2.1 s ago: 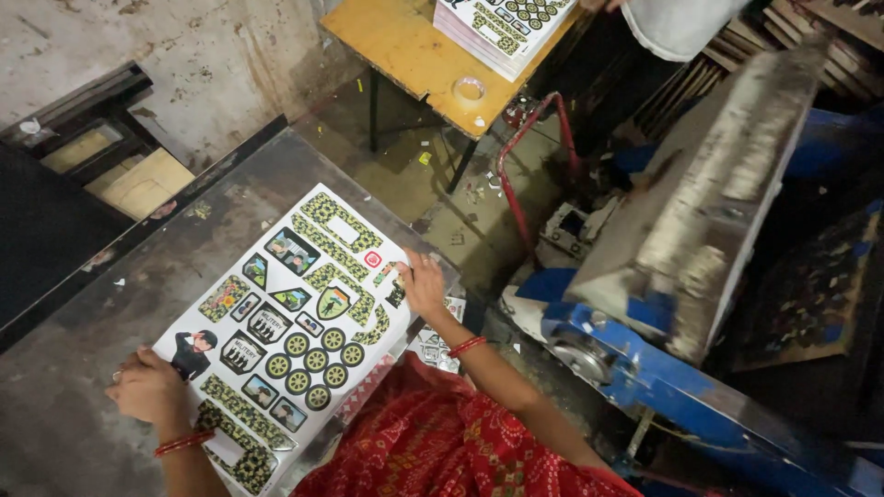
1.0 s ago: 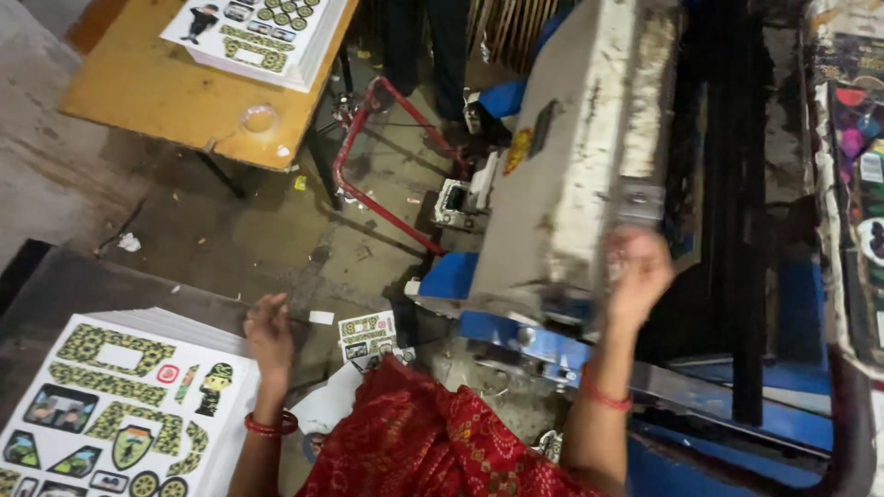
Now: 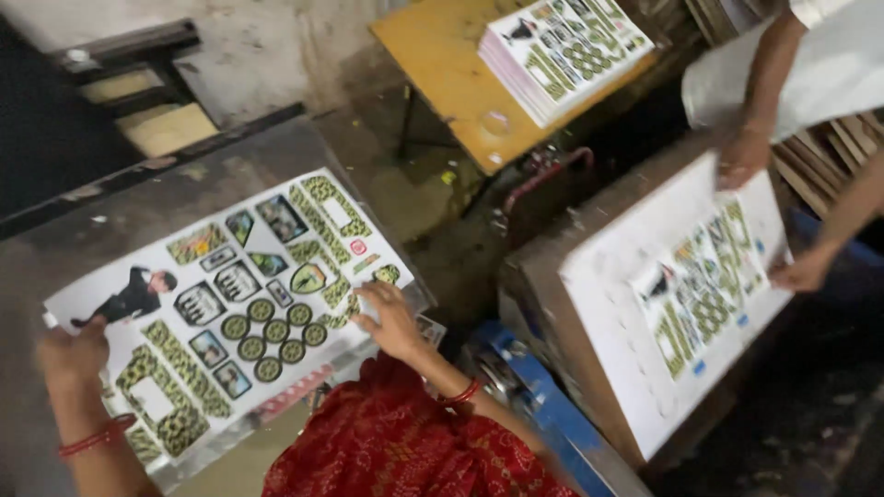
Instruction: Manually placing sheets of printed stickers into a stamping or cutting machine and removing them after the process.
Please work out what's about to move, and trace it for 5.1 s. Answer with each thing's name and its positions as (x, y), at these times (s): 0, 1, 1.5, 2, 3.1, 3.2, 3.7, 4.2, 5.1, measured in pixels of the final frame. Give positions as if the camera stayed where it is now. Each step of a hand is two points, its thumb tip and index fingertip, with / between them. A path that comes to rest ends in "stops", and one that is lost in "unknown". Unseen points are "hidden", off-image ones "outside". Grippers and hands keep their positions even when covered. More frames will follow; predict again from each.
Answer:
printed camouflage sticker sheet: (702, 286) hidden hidden (569, 268) (260, 314) (256, 314) (242, 315) stops
left hand: (110, 315)/(103, 321) (213, 263)/(191, 249) (459, 292)/(455, 277) (494, 291)/(491, 287) (99, 289)/(101, 291) (96, 289)/(94, 292) (78, 292)/(75, 300) stops
right hand: (357, 315)/(358, 289) (416, 328)/(422, 307) (867, 435)/(846, 428) (512, 311)/(519, 294) (385, 305)/(399, 263) (373, 300)/(389, 264) (363, 272)/(379, 261) stops

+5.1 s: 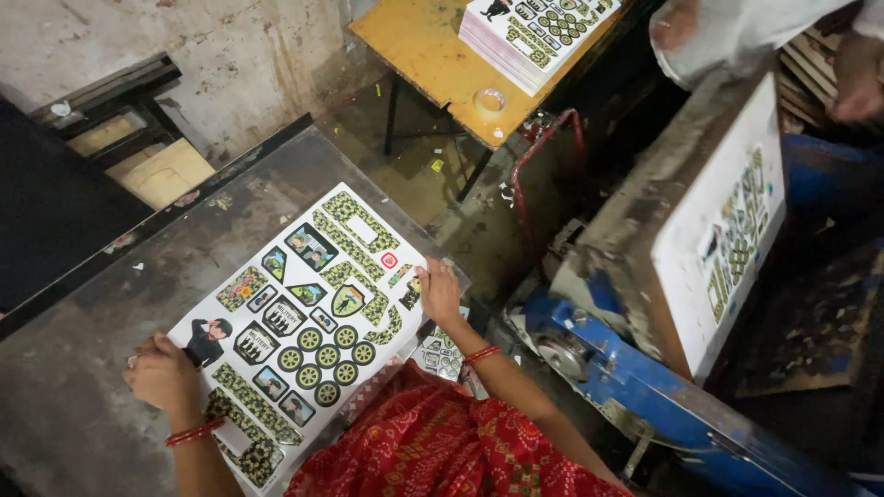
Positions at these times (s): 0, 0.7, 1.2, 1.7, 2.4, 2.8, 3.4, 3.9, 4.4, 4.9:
printed camouflage sticker sheet: (735, 237) hidden hidden (775, 227) (314, 351) (333, 353) (315, 353) (315, 353) (315, 353) hidden
printed camouflage sticker sheet: (541, 18) (541, 18) (541, 18) (541, 18) (541, 18) hidden hidden hidden (619, 238) (361, 367)
left hand: (159, 336)/(156, 343) (264, 286)/(249, 280) (536, 257)/(535, 243) (586, 297)/(584, 288) (191, 399)/(183, 409) (188, 375)/(188, 369) (351, 300)/(336, 289) (554, 285)/(549, 272) (517, 258)/(507, 259) (235, 398)/(219, 395)
right hand: (420, 267)/(426, 257) (519, 322)/(519, 317) (757, 322)/(737, 323) (682, 256)/(700, 252) (432, 337)/(425, 307) (468, 328)/(459, 275) (532, 331)/(531, 321) outside (569, 304)/(571, 279) (448, 355)/(439, 324)

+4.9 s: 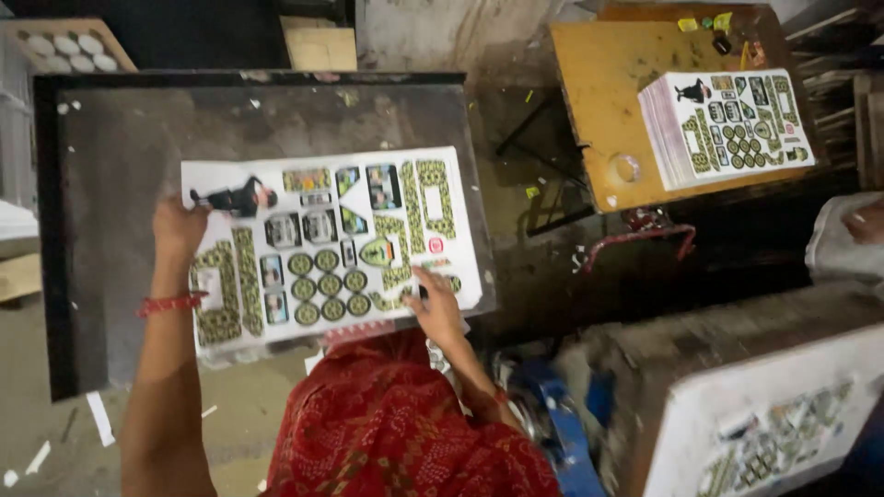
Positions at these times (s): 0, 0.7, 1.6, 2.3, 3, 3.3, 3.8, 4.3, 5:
printed camouflage sticker sheet: (326, 246) (330, 252) (385, 268) hidden hidden hidden hidden hidden hidden
printed camouflage sticker sheet: (780, 435) hidden outside (345, 239) (335, 243) (320, 243) (320, 243) (320, 243) hidden
printed camouflage sticker sheet: (739, 121) (739, 121) (739, 121) (739, 121) hidden hidden hidden (688, 374) (336, 262)
left hand: (211, 203)/(200, 192) (226, 172)/(215, 159) (599, 380)/(605, 371) (255, 194)/(243, 198) (219, 157)/(223, 159) (291, 183)/(275, 165) (508, 299)/(515, 283) (580, 351)/(582, 341) (209, 203)/(190, 194)
right hand: (408, 297)/(420, 266) (452, 316)/(484, 285) (775, 477)/(755, 476) (441, 294)/(451, 271) (447, 298)/(480, 264) (477, 326)/(498, 306) outside (600, 373)/(603, 365) (427, 314)/(446, 273)

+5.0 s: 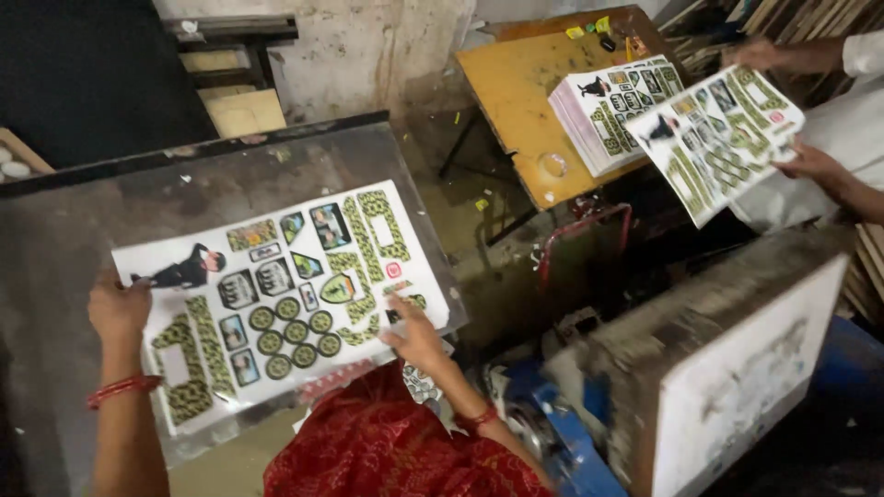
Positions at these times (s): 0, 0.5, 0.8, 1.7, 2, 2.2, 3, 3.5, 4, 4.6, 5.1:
left hand: (145, 278)/(124, 273) (161, 247)/(154, 251) (157, 260)/(147, 267) (152, 262)/(145, 272) (150, 262)/(145, 269) (150, 263)/(144, 269) (146, 266)/(143, 273) (147, 267)/(142, 276) (147, 265)/(144, 272) (156, 265)/(151, 270) (153, 272)/(146, 277)
right hand: (385, 333)/(395, 289) (408, 318)/(434, 275) (401, 280)/(418, 283) (401, 282)/(419, 280) (401, 283)/(419, 282) (401, 284)/(418, 283) (403, 284)/(417, 281) (404, 284)/(417, 280) (404, 284)/(419, 280) (408, 287)/(419, 286) (413, 292)/(422, 290)

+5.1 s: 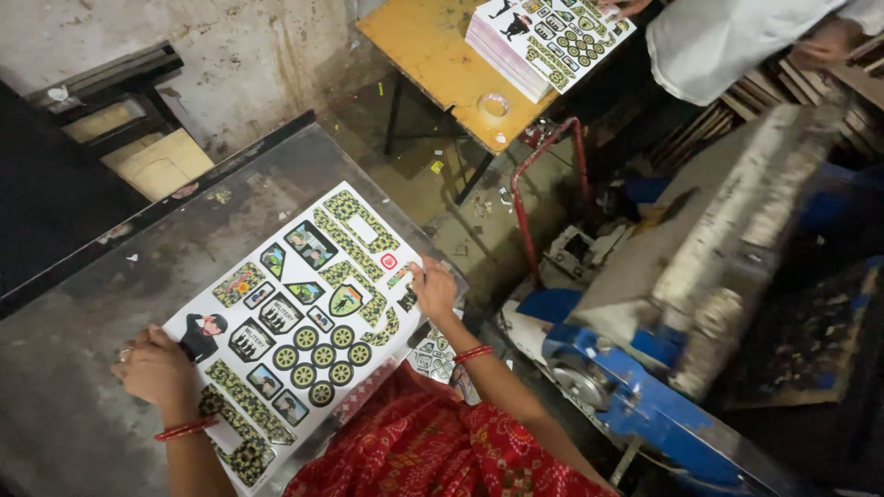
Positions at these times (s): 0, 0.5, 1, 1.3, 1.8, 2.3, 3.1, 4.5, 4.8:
printed camouflage sticker sheet: (508, 7) (508, 7) (508, 7) (508, 7) (767, 250) (337, 347) (330, 374) (330, 374) hidden
printed camouflage sticker sheet: (555, 30) (555, 30) (555, 30) (555, 30) (555, 30) (555, 30) hidden (396, 261) (333, 341)
left hand: (152, 326)/(146, 334) (241, 305)/(219, 302) (535, 269)/(534, 254) (547, 291)/(545, 282) (477, 283)/(479, 278) (163, 398)/(146, 408) (197, 332)/(183, 336) (312, 295)/(296, 301) (202, 398)/(166, 407)
right hand: (414, 263)/(422, 259) (518, 329)/(517, 321) (750, 354)/(738, 355) outside (527, 309)/(533, 288) (416, 331)/(413, 300) (486, 314)/(489, 290) (498, 305)/(492, 287) (436, 350)/(427, 306)

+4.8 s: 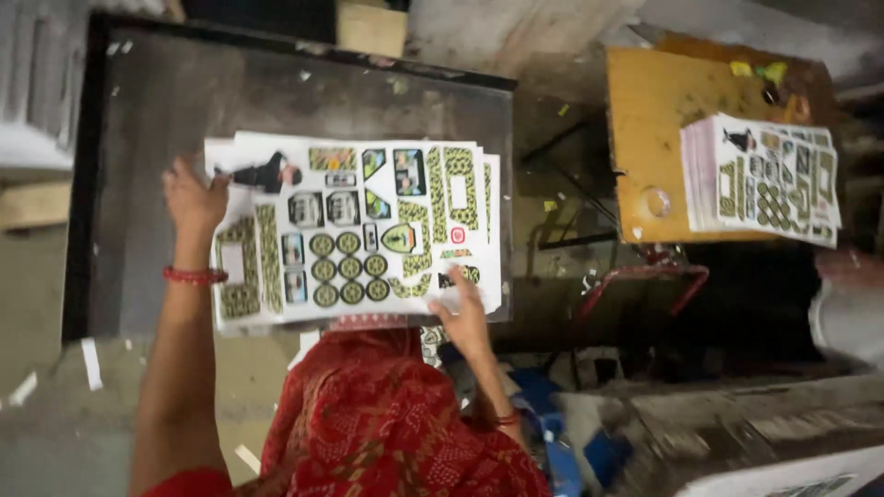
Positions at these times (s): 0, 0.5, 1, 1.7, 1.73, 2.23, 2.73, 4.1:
printed camouflage sticker sheet: (352, 228) (357, 241) (290, 206) (290, 206) (290, 206) (290, 206) hidden hidden
printed camouflage sticker sheet: hidden hidden hidden (704, 450) (683, 430) (380, 275) (329, 286) (389, 357)
printed camouflage sticker sheet: (776, 177) (776, 177) (776, 177) (776, 177) (776, 177) hidden hidden outside
left hand: (230, 175)/(198, 157) (256, 146)/(262, 143) (460, 268)/(466, 248) (579, 387)/(582, 373) (582, 381)/(583, 368) (307, 180)/(306, 166) (232, 181)/(225, 163) (573, 429)/(580, 420)
right hand: (436, 301)/(459, 261) (469, 319)/(499, 293) (562, 416)/(562, 415) (641, 415)/(658, 421) (617, 402)/(629, 403) (468, 344)/(476, 325) (435, 376)/(475, 322) (682, 490)/outside

